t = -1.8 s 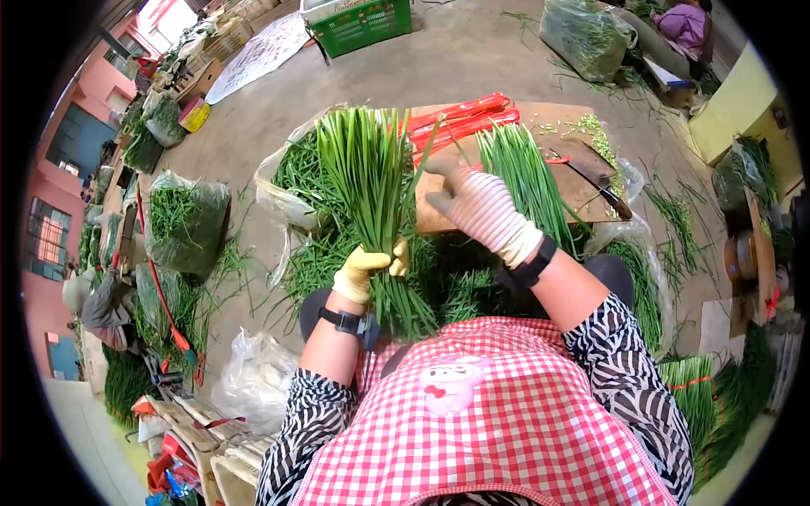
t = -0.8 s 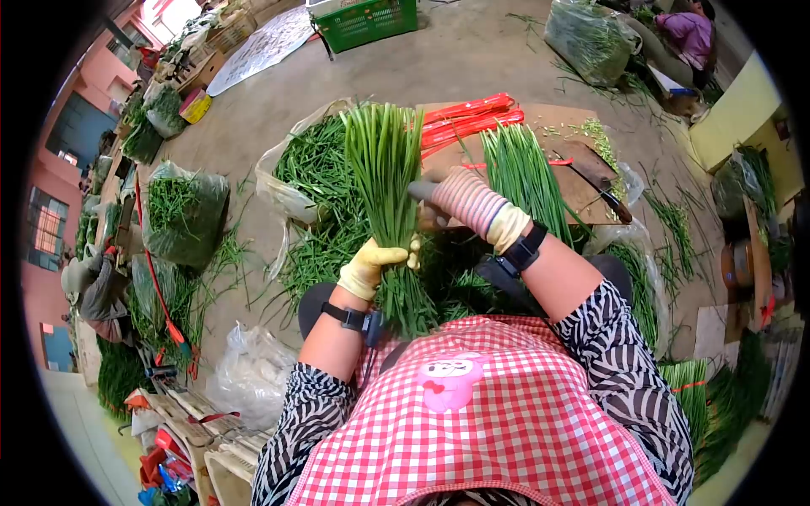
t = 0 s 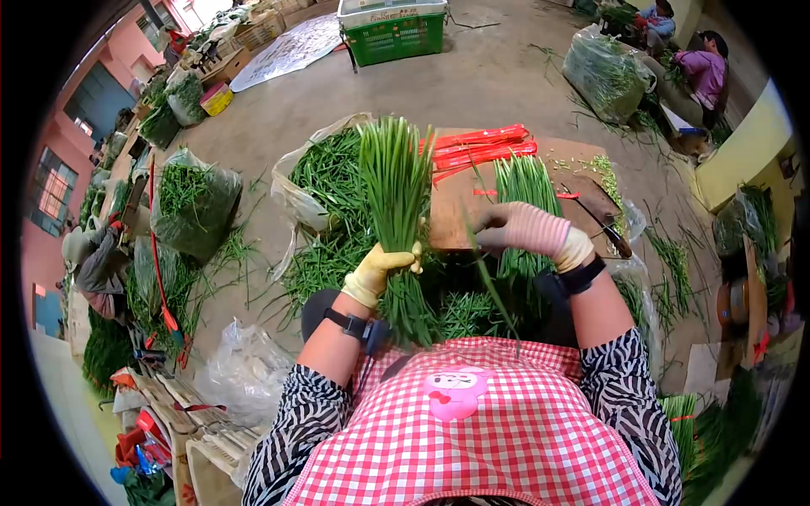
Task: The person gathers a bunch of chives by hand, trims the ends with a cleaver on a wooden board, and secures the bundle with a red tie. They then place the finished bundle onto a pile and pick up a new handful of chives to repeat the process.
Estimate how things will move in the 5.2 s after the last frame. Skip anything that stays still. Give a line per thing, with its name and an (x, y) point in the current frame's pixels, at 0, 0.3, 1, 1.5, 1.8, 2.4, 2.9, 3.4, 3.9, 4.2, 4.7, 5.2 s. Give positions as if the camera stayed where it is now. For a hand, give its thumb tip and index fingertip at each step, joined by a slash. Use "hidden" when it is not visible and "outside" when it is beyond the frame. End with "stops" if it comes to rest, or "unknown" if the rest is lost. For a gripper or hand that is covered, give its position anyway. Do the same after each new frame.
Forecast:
bunch of green chives: (397, 221) (415, 223) (428, 235) (433, 239) (433, 240) (433, 243) (414, 230) (399, 219) (453, 217) (455, 218) (424, 227) (420, 232)
left hand: (413, 258)/(422, 226) (429, 266)/(432, 257) (429, 285)/(441, 267) (424, 289)/(448, 263) (423, 290)/(448, 263) (425, 295)/(449, 265) (416, 278)/(433, 251) (415, 252)/(422, 230) (460, 281)/(437, 230) (420, 245)/(423, 207) (429, 277)/(442, 259) (424, 276)/(434, 267)
right hand: (481, 240)/(483, 238) (446, 169)/(455, 130) (448, 180)/(443, 150) (467, 180)/(464, 171) (481, 195)/(472, 185) (469, 192)/(454, 188) (569, 65)/(563, 57) (458, 223)/(457, 195) (439, 206)/(441, 201) (439, 213)/(438, 208) (452, 172)/(456, 145) (461, 173)/(466, 160)

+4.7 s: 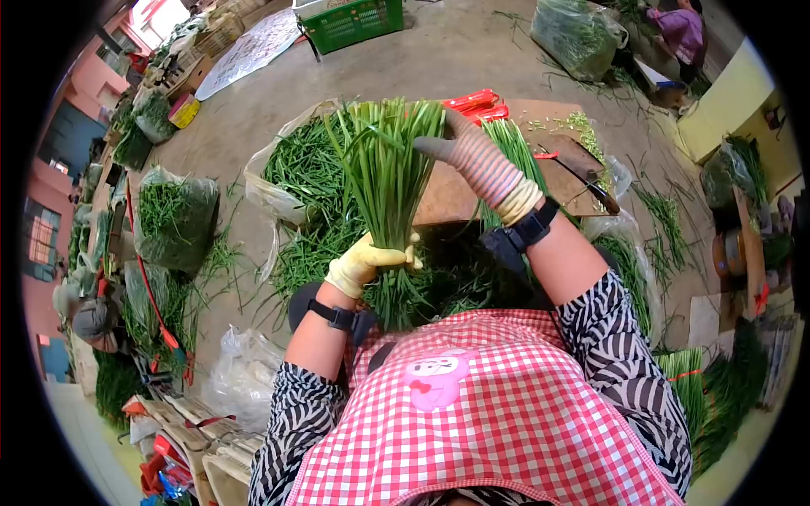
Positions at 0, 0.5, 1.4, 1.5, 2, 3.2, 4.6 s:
bunch of green chives: (391, 206) (389, 212) (392, 211) (394, 211) (392, 206) (412, 212) (406, 209)
right hand: (411, 145)/(414, 117) (421, 145)/(427, 130) (435, 128)/(438, 116) (437, 137)/(440, 132) (531, 90)/(524, 79) (456, 86)/(455, 80) (437, 143)/(441, 141)

